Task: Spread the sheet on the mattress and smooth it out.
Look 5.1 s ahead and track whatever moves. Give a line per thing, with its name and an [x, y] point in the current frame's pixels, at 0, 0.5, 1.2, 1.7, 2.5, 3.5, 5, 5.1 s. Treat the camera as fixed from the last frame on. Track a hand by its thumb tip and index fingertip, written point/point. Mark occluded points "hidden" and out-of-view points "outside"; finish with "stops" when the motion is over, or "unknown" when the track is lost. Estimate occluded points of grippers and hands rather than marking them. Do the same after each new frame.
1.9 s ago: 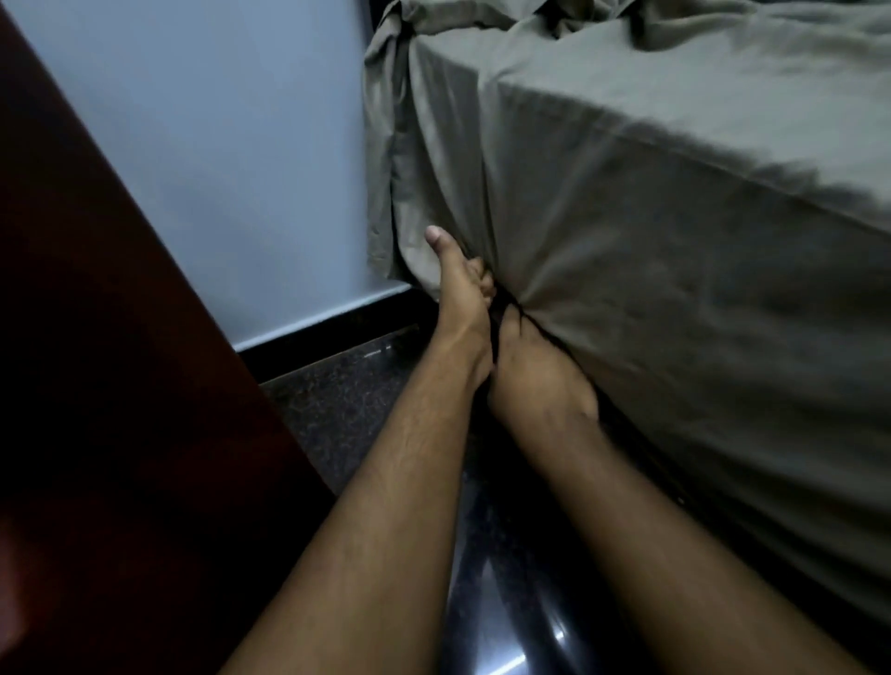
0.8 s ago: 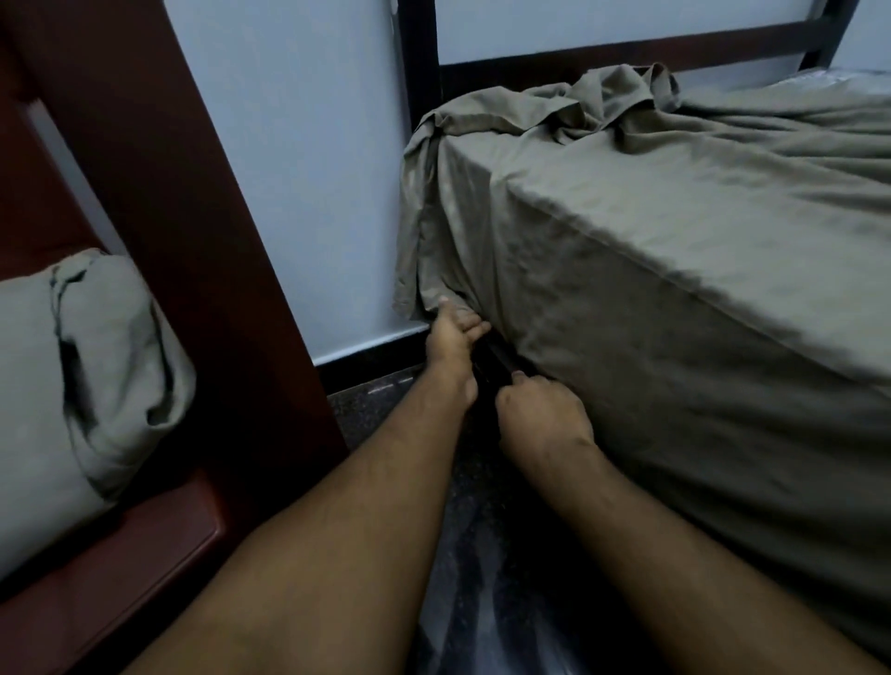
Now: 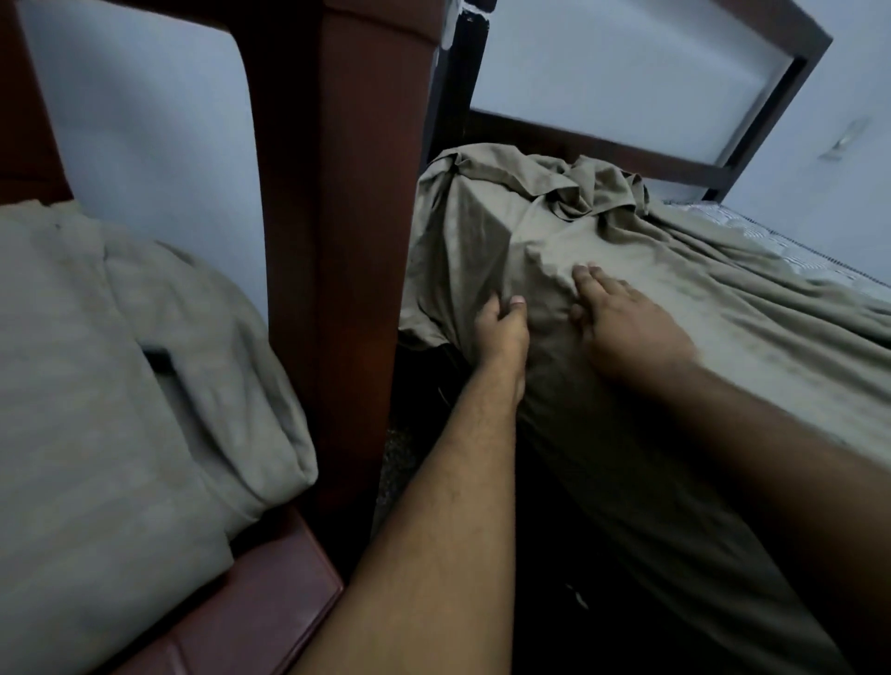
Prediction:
olive-beige bed sheet: [710, 334] [723, 350] [689, 386] [717, 295] [651, 257] [594, 230] [594, 242] [598, 250]
left hand: [526, 288]/[504, 294] [532, 280]/[511, 288] [582, 238]/[533, 210] [568, 255]/[533, 219] [571, 286]/[529, 242] [481, 190]/[441, 205] [462, 211]/[444, 213] [463, 215]/[445, 217]
right hand: [575, 301]/[579, 258] [588, 290]/[580, 277] [651, 287]/[638, 275] [621, 276]/[626, 256] [576, 258]/[576, 259] [486, 164]/[492, 189] [468, 168]/[478, 189] [464, 164]/[476, 192]

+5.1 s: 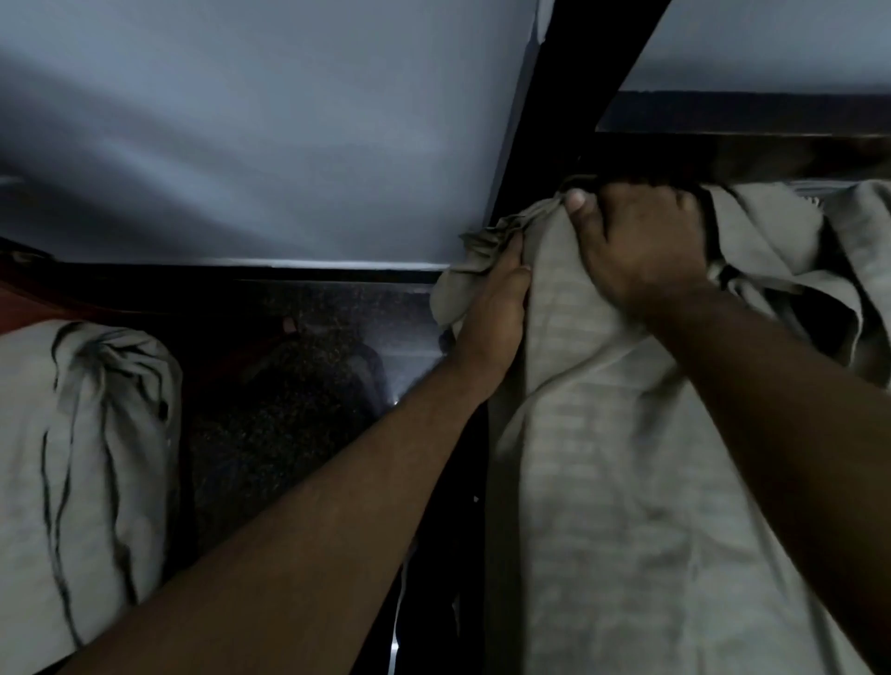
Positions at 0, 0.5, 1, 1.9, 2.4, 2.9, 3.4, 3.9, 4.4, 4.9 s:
olive-beige bed sheet: [682, 459] [672, 463] [681, 460] [642, 486] [754, 456] [764, 506] [796, 492] outside outside outside
left hand: [537, 276]/[536, 235] [543, 230]/[574, 248] [511, 213]/[532, 236] [513, 267]/[521, 267] [558, 275]/[524, 242] [750, 299]/[741, 241] [798, 272]/[777, 219] [827, 297]/[803, 223] outside unknown
right hand: [579, 188]/[604, 210] [609, 201]/[612, 212] [668, 154]/[654, 199] [578, 253]/[604, 200] [578, 309]/[611, 244] [879, 359]/outside outside [791, 514]/[850, 488] outside unknown

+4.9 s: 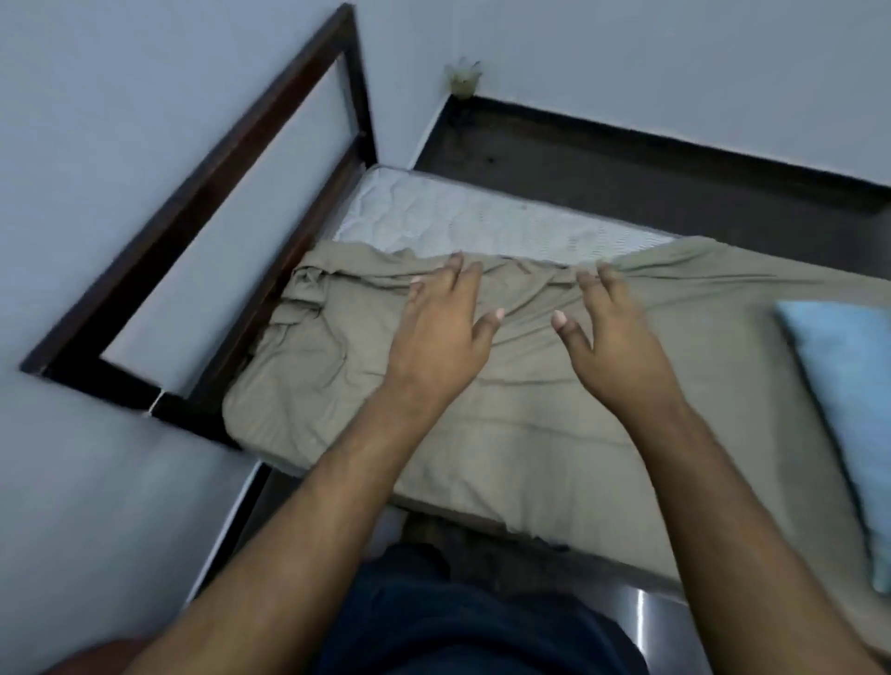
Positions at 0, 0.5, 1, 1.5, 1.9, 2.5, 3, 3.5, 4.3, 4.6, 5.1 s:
left hand: [498, 306]/[475, 262] outside outside outside outside outside outside outside outside outside outside
right hand: [556, 311]/[580, 269] outside outside unknown

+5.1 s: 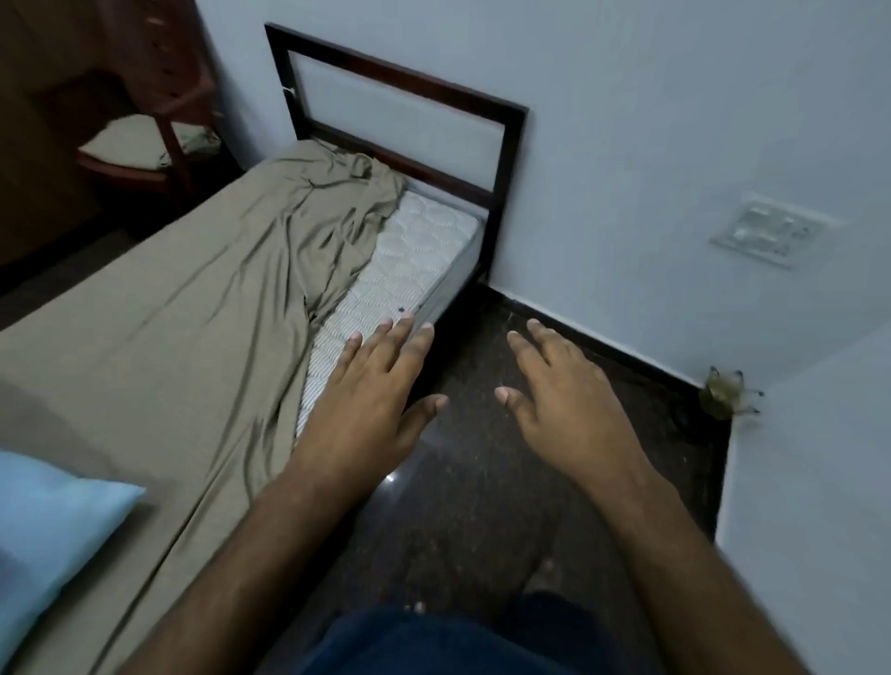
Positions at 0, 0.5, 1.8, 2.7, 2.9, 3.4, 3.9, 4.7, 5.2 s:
olive-beige bed sheet: [181, 348] [181, 348] [181, 348] [264, 272] [256, 266] [251, 284] [303, 291] [303, 286] [349, 274]
left hand: [441, 396]/[423, 328] [503, 229]/[460, 205] [456, 161]/[416, 150] [367, 262]/[354, 264] [359, 261]/[360, 264] [372, 248]/[366, 252] [425, 257]/[418, 263] [417, 251]/[415, 255] [453, 223]/[443, 220]
right hand: [501, 386]/[516, 325] [531, 217]/[521, 177] [454, 153]/[433, 141] [366, 245]/[366, 245] [359, 240]/[366, 244] [375, 238]/[377, 239] [423, 246]/[427, 247] [423, 226]/[420, 221] [467, 213]/[468, 210]

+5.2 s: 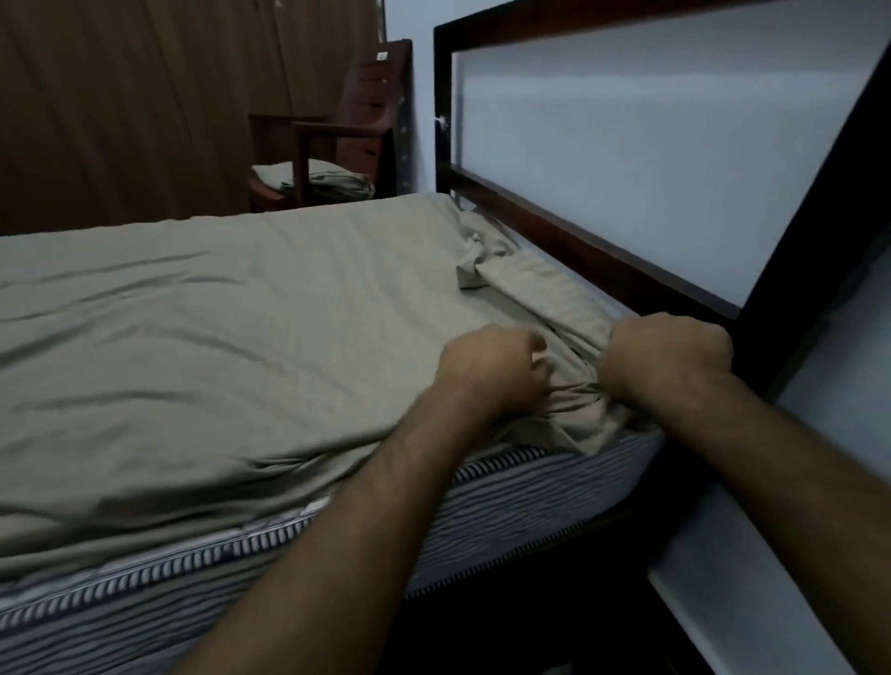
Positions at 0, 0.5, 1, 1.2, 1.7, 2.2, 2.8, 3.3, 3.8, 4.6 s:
olive-beige bed sheet: [251, 362] [324, 355] [317, 354] [301, 359] [358, 352] [414, 355] [377, 354] [378, 358] [391, 352] [365, 355]
left hand: [554, 354]/[538, 341] [492, 302]/[511, 320] [483, 331]/[483, 312] [481, 324]/[471, 303] [573, 363]/[575, 321] [614, 383]/[614, 371] [567, 353]/[568, 345] [599, 442]/[584, 441] [611, 372]/[606, 399] [567, 354]/[559, 355]
right hand: [621, 346]/[633, 346] [561, 327]/[543, 308] [541, 349]/[551, 330] [555, 310]/[546, 302] [604, 386]/[589, 365] [707, 437]/[733, 444] [688, 395]/[681, 390] [617, 377]/[622, 365] [616, 355]/[645, 350] [621, 336]/[609, 340]

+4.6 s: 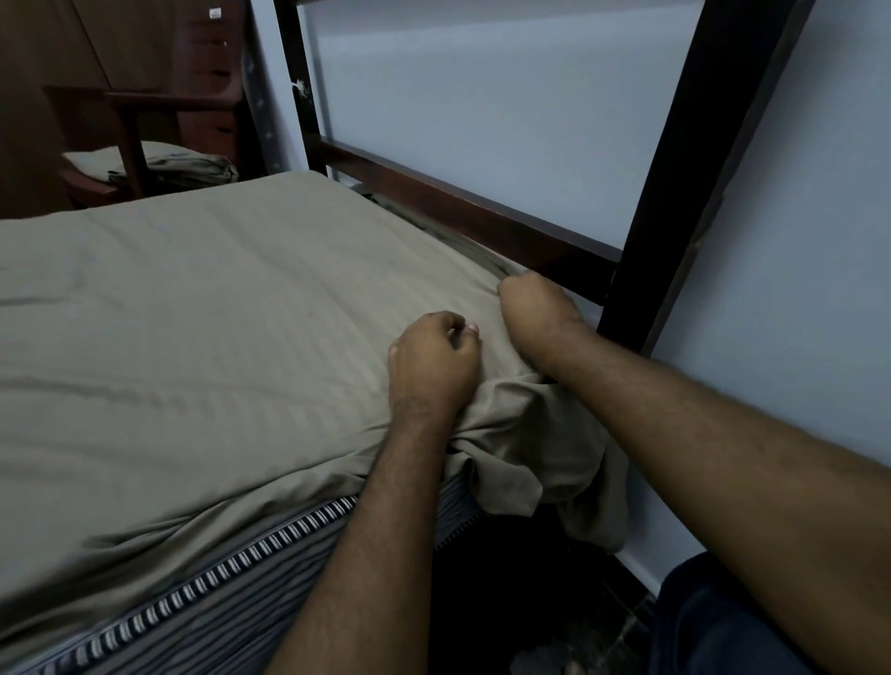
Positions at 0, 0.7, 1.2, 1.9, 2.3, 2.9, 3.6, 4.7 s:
olive-beige bed sheet: [237, 362] [271, 349] [236, 350] [262, 406] [181, 456] [249, 472] [252, 459] [294, 435]
left hand: [472, 320]/[464, 323] [483, 326]/[480, 330] [517, 450]/[491, 365] [393, 592]/[392, 541] [308, 634]/[269, 582] [361, 616]/[347, 660] outside/[397, 672] [544, 425]/[508, 375]
right hand: [521, 293]/[510, 299] [569, 371]/[550, 317] [520, 511]/[528, 427] [432, 547]/[433, 486] [439, 494]/[416, 501] [489, 486]/[465, 456] [448, 579]/[441, 579] [603, 352]/[596, 348]

